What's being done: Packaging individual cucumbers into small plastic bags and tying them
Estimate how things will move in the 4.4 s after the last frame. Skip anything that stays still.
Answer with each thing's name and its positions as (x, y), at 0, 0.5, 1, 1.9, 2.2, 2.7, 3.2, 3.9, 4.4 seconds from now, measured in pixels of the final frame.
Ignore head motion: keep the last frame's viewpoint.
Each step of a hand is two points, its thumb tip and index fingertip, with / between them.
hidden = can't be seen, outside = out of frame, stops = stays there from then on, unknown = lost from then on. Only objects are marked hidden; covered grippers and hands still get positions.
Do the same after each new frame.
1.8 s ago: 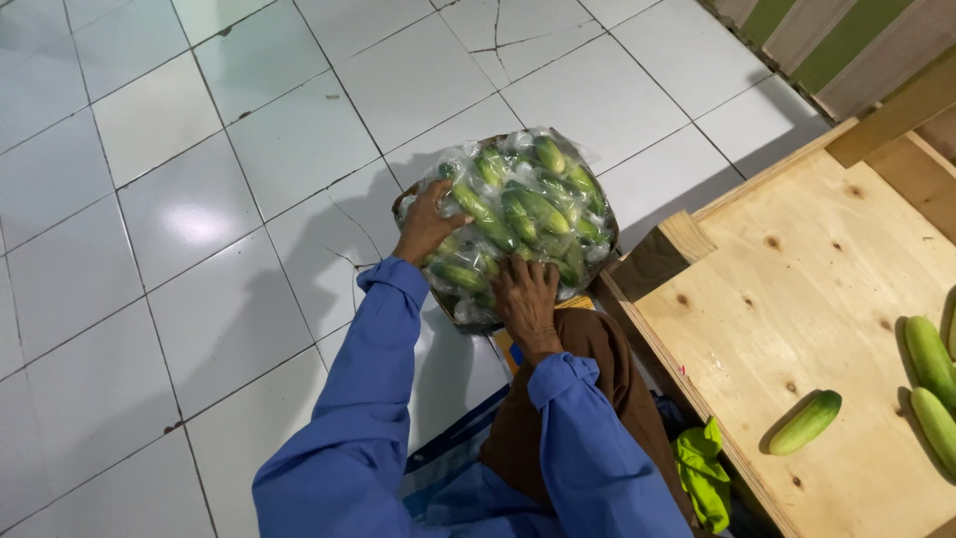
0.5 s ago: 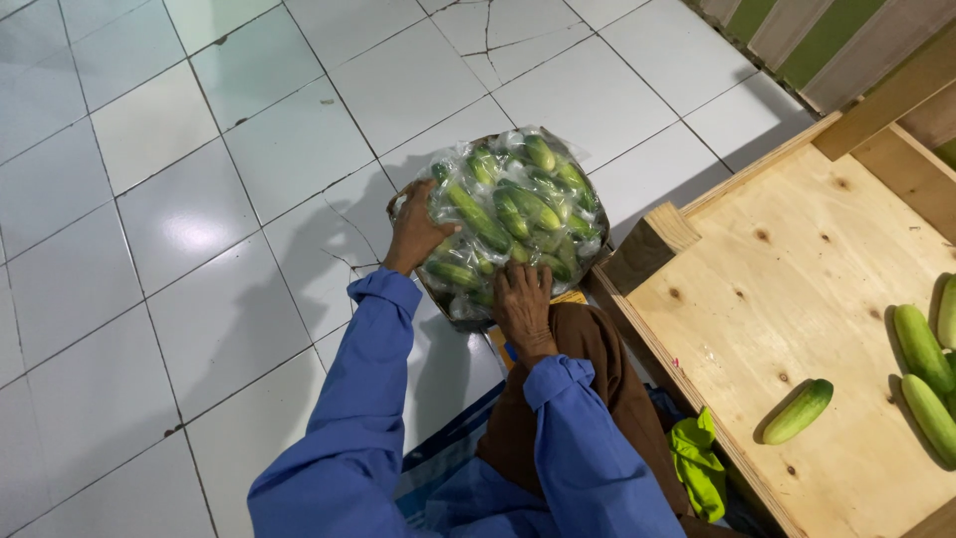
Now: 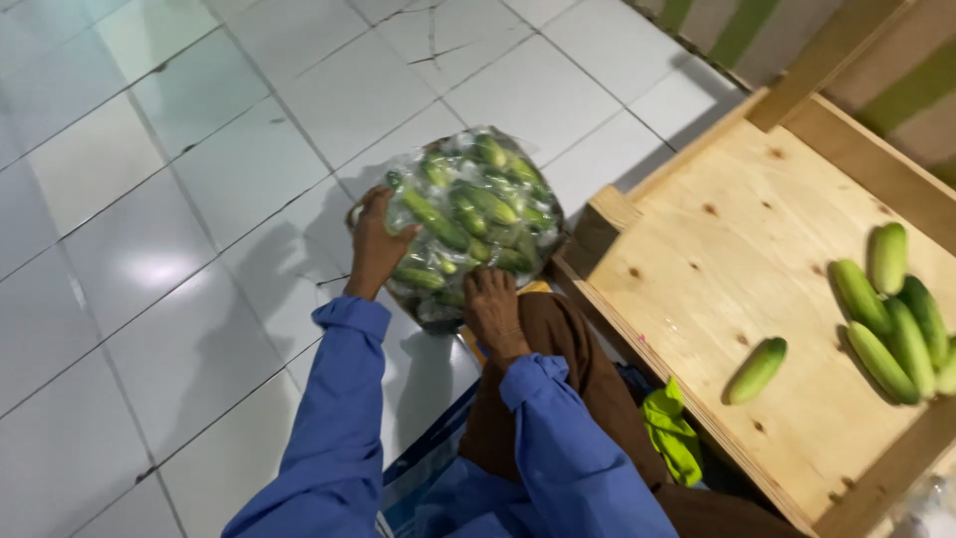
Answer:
green cucumber: (756, 371) (756, 371) (756, 371) (756, 371) (763, 364) (764, 377) (742, 359) (727, 347) (705, 339)
neon yellow-green cloth: (671, 432) (671, 432) (671, 432) (671, 432) (671, 432) (671, 432) (671, 432) (655, 412) (696, 436)
left hand: (418, 230)/(394, 193) (528, 265)/(531, 253) (690, 346)/(699, 339) (730, 388)/(751, 368) (713, 368)/(714, 349) (712, 359)/(710, 354) (769, 371)/(743, 353) (746, 348)/(729, 334) (715, 326)/(713, 302)
right hand: (469, 287)/(467, 281) (547, 304)/(546, 278) (692, 361)/(701, 349) (718, 386)/(728, 369) (729, 397)/(725, 370) (749, 399)/(774, 393) (738, 403)/(760, 372) (636, 419)/(660, 421) (707, 444)/(732, 429)

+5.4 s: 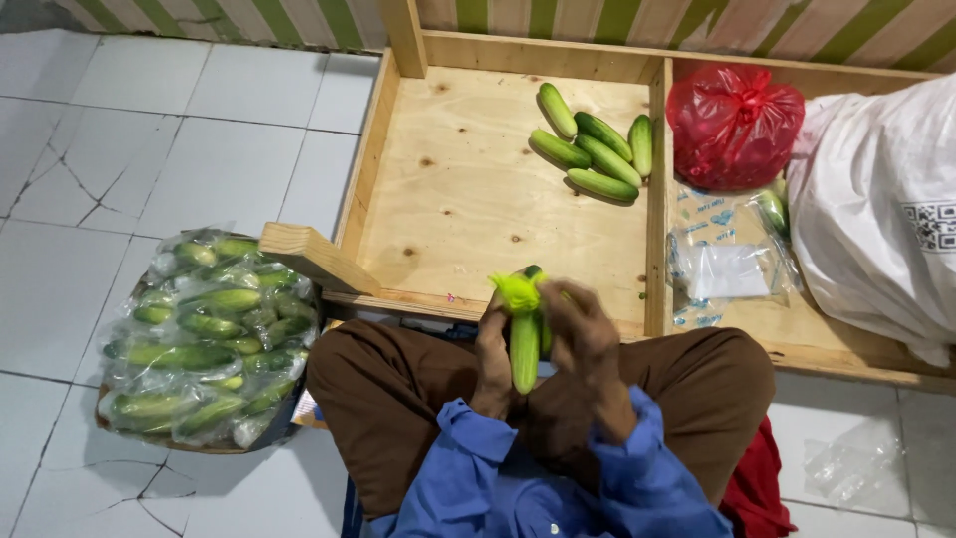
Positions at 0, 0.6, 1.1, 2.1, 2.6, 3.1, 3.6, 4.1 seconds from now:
green cucumber: (526, 332) (521, 326) (533, 335) (509, 316) (514, 326) (532, 325) (520, 318) (504, 303)
neon yellow-green cloth: (518, 293) (513, 290) (522, 259) (488, 357) (503, 297) (523, 259) (495, 323) (489, 348)
left hand: (508, 298)/(517, 272) (509, 294)/(523, 280) (520, 296)/(533, 281) (496, 288)/(499, 271) (501, 290)/(511, 280) (519, 286)/(524, 268) (497, 292)/(509, 281) (489, 285)/(504, 281)
right hand: (552, 315)/(538, 289) (540, 324)/(528, 308) (552, 280)/(544, 262) (527, 376)/(511, 360) (536, 324)/(525, 300) (551, 277)/(540, 264) (530, 333)/(518, 313) (525, 370)/(511, 352)

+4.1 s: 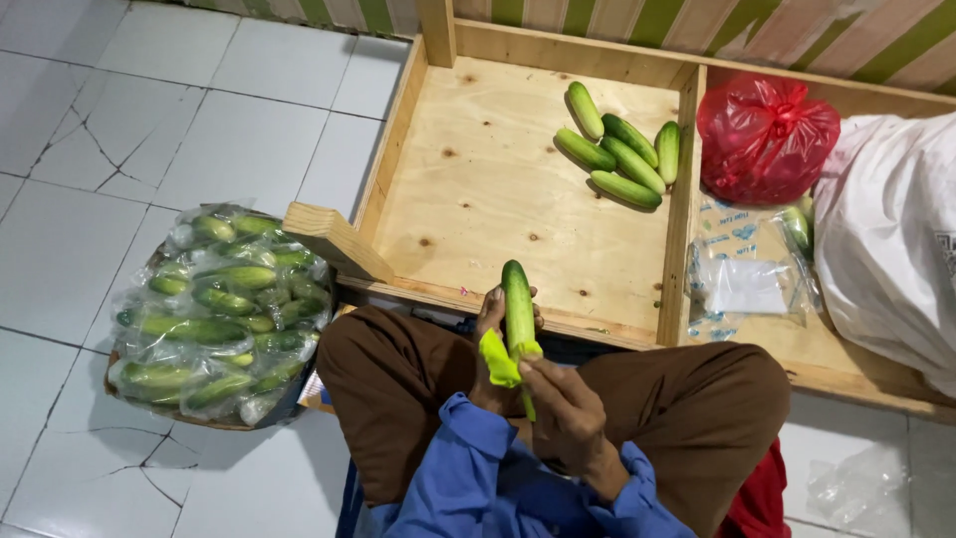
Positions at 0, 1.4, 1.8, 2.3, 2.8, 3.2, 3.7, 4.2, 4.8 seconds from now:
green cucumber: (518, 314) (509, 283) (517, 279) (619, 273) (660, 255) (667, 254) (667, 260) (673, 260) (657, 264)
neon yellow-green cloth: (502, 359) (547, 344) (551, 352) stops
small clear plastic bag: hidden hidden hidden hidden hidden hidden (726, 281) (729, 277) (744, 264)
left hand: (503, 293)/(518, 291) (490, 260)/(507, 253) (504, 260)/(510, 258) (645, 264)/(621, 259) (688, 262)/(655, 255) (683, 266)/(667, 255) (684, 272)/(670, 266) (700, 269)/(671, 262) (680, 276)/(655, 269)
right hand: (537, 385)/(524, 365) (557, 356)/(549, 349) (568, 346)/(562, 335) (698, 273)/(701, 263) (700, 274)/(695, 266) (698, 271)/(686, 266) (701, 271)/(696, 266) (713, 263)/(704, 259) (792, 243)/(773, 241)

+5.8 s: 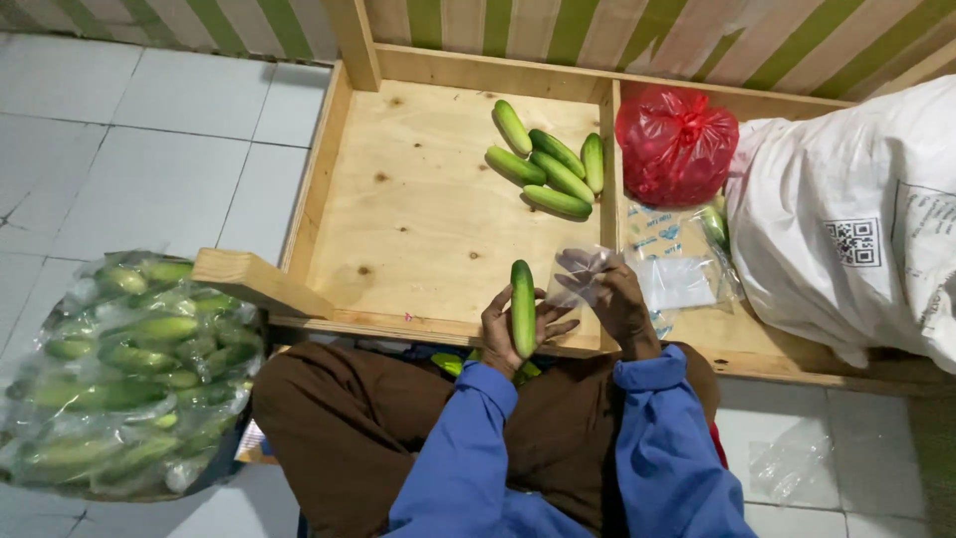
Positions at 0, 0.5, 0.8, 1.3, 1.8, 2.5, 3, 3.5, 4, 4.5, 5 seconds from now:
green cucumber: (523, 308) (497, 309) (456, 297) (448, 297) (481, 264) (522, 298) (523, 277) (536, 262) (526, 298) (518, 296) (517, 275)
small clear plastic bag: (578, 275) (544, 289) (522, 278) (508, 282) (464, 256) (454, 248) (436, 247) (425, 230) (452, 286) (468, 291) (472, 279)
left hand: (513, 285)/(544, 293) (480, 288)/(513, 286) (434, 283)/(465, 273) (430, 279)/(459, 266) (502, 271)/(475, 245) (468, 269)/(460, 244) (432, 252)/(414, 243) (414, 229)/(393, 216) (507, 295)/(511, 278) (502, 311)/(505, 289) (505, 307)/(492, 262)
right hand: (594, 276)/(594, 273) (568, 282)/(566, 275) (554, 276)/(555, 278) (557, 280)/(556, 273) (545, 263)/(534, 268) (530, 291)/(531, 281) (541, 275)/(536, 273) (555, 262)/(547, 254) (521, 273)/(514, 292) (519, 291)/(522, 298) (515, 290)/(523, 291)

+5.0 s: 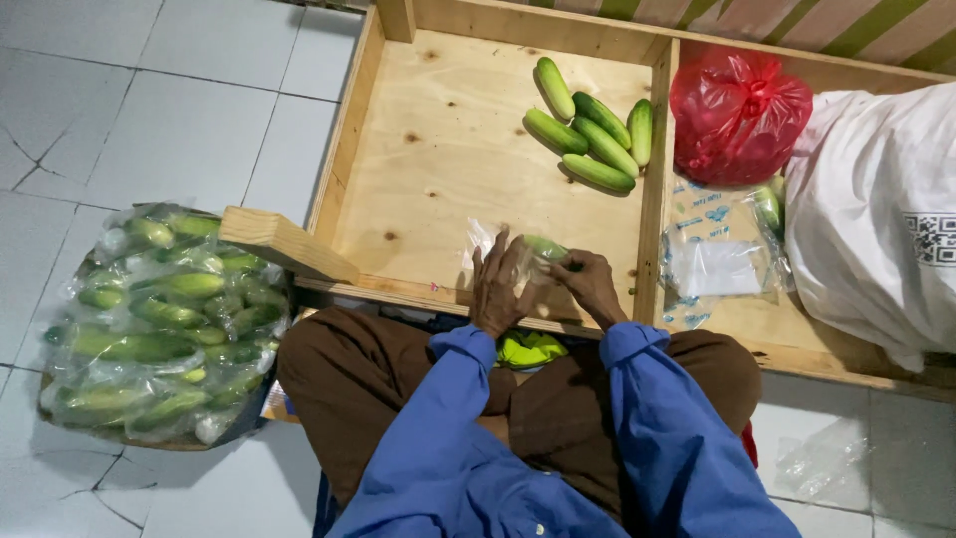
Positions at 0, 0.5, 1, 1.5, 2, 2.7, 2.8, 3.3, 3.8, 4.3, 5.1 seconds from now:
green cucumber: (548, 253) (554, 247) (553, 233) (572, 228) (536, 263) (541, 263) (541, 264) (525, 262) (531, 273) (520, 273) (538, 277)
small clear plastic bag: (500, 254) (496, 246) (505, 232) (516, 219) (478, 211) (492, 249) (491, 248) (507, 253) (528, 268) (529, 265) (543, 272)
left hand: (533, 286)/(524, 238) (526, 264)/(534, 257) (517, 269)/(514, 265) (502, 241)/(501, 241) (497, 234)/(495, 219) (544, 285)/(544, 271) (543, 286)/(543, 272) (539, 286)/(541, 279) (527, 275)/(529, 269) (509, 255)/(521, 252) (527, 261)/(534, 266)
right hand: (544, 268)/(553, 270) (542, 268)/(549, 266) (557, 259)/(544, 259) (576, 258)/(572, 246) (543, 289)/(557, 267) (550, 284)/(561, 258) (549, 288)/(562, 259) (553, 286)/(552, 275) (563, 271)/(559, 263) (553, 269)/(549, 265) (570, 265)/(572, 258)

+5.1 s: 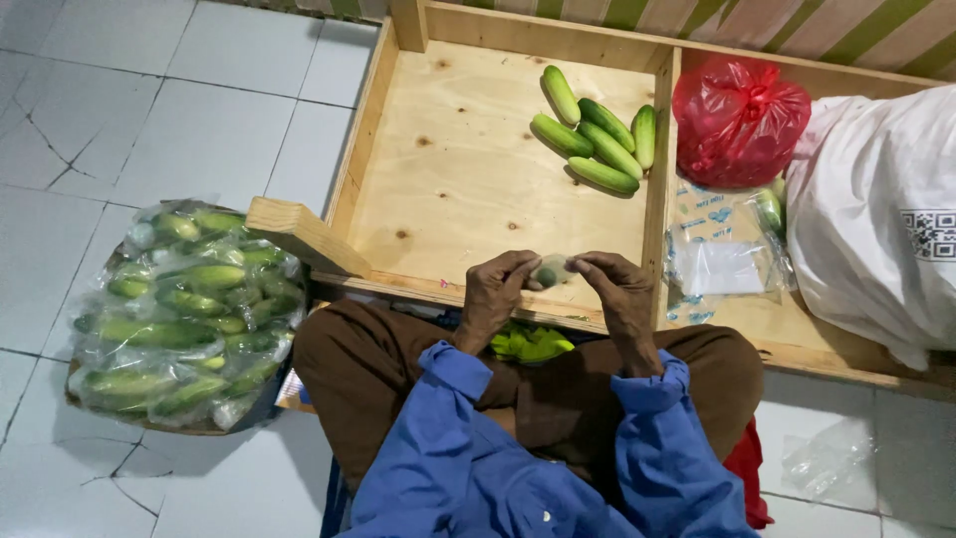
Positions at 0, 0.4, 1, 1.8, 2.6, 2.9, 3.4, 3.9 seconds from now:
green cucumber: (545, 275) (536, 282) (542, 282) (534, 280) (535, 308) (531, 304) (545, 292) hidden
small clear plastic bag: (550, 271) (551, 273) (547, 277) (541, 272) (541, 299) (540, 291) (555, 284) (562, 281)
left hand: (535, 260)/(541, 265) (537, 257)/(545, 261) (541, 262)/(544, 264) (543, 256)/(543, 258) (559, 285)/(538, 270) (556, 299)/(547, 273) (550, 284)/(555, 276) (562, 276)/(565, 263)
right hand: (576, 264)/(578, 257) (561, 284)/(583, 238) (568, 269)/(572, 260) (555, 279)/(554, 268) (557, 298)/(562, 283) (561, 290)/(565, 280) (576, 273)/(582, 267) (570, 277)/(573, 271)

